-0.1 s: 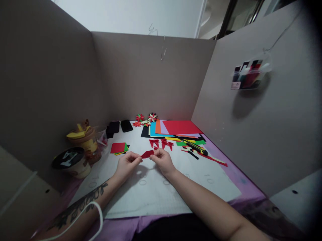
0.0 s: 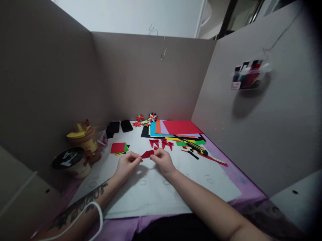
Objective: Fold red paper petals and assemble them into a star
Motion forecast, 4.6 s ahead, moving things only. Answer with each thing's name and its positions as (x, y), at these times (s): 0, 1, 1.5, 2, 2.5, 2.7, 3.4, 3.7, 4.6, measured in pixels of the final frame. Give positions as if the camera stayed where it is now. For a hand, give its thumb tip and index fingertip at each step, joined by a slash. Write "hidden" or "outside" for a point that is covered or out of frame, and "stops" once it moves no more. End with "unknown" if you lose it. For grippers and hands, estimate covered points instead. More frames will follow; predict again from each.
small red origami paper: (147, 155) (147, 156) (147, 156) (147, 158) (147, 159) (148, 159) (145, 163) (146, 165) (147, 166)
right hand: (151, 156)/(155, 158) (150, 158)/(154, 160) (150, 158)/(154, 160) (150, 158)/(151, 151) (151, 156)/(152, 159) (153, 155)/(153, 159) (148, 161)/(148, 164) stops

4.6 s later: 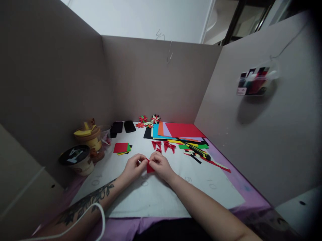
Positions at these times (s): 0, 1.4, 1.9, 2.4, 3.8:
small red origami paper: (149, 167) (148, 158) (148, 159) (147, 155) (150, 164)
left hand: (146, 161)/(147, 162) (143, 155)/(142, 157) (145, 157)/(145, 159) (146, 159)/(147, 158) (146, 175)/(151, 174)
right hand: (151, 161)/(152, 164) (152, 161)/(153, 158) (153, 161)/(149, 161) (153, 162)/(149, 162) (154, 167)/(153, 169)

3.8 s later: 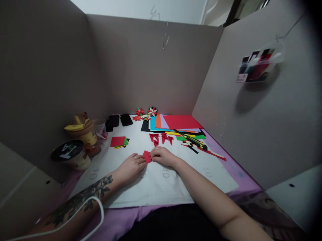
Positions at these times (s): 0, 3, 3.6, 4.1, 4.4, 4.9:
left hand: (143, 167)/(149, 166) (144, 168)/(148, 168) (145, 171)/(147, 171) (144, 171)/(149, 167) (140, 167)/(141, 168) (143, 161)/(145, 161)

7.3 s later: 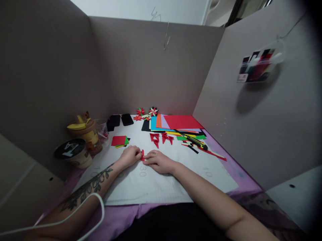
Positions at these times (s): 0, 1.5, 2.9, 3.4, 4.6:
small red origami paper: (142, 155) (140, 155) (145, 150) stops
left hand: (141, 154)/(140, 157) (135, 150)/(134, 150) (146, 152)/(143, 148) stops
right hand: (149, 165)/(143, 164) (150, 166)/(143, 164) (150, 154)/(153, 158) (150, 154)/(151, 158) (152, 154)/(151, 155)

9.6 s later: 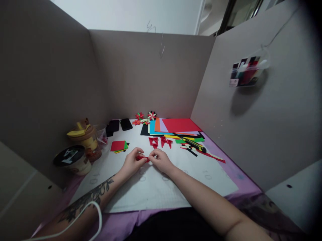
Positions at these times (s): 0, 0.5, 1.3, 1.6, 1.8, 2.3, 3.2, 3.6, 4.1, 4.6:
small red origami paper: (142, 158) (143, 157) (143, 146) (145, 148) (146, 148) (144, 148) (143, 149) (144, 148) (144, 152) (144, 153)
left hand: (148, 159)/(143, 154) (145, 157)/(141, 152) (141, 150)/(140, 149) (142, 152)/(141, 153) (141, 153)/(141, 153) (142, 153)/(138, 152) (142, 153)/(139, 152) (142, 152)/(138, 148) (143, 154)/(143, 152) (143, 154)/(142, 153)
right hand: (150, 157)/(150, 159) (152, 155)/(153, 157) (144, 148)/(148, 151) (144, 151)/(147, 151) (144, 152)/(146, 152) (143, 154)/(146, 154) (145, 154)/(144, 151) (146, 154)/(142, 153) (146, 152)/(145, 152) (147, 152)/(147, 148)

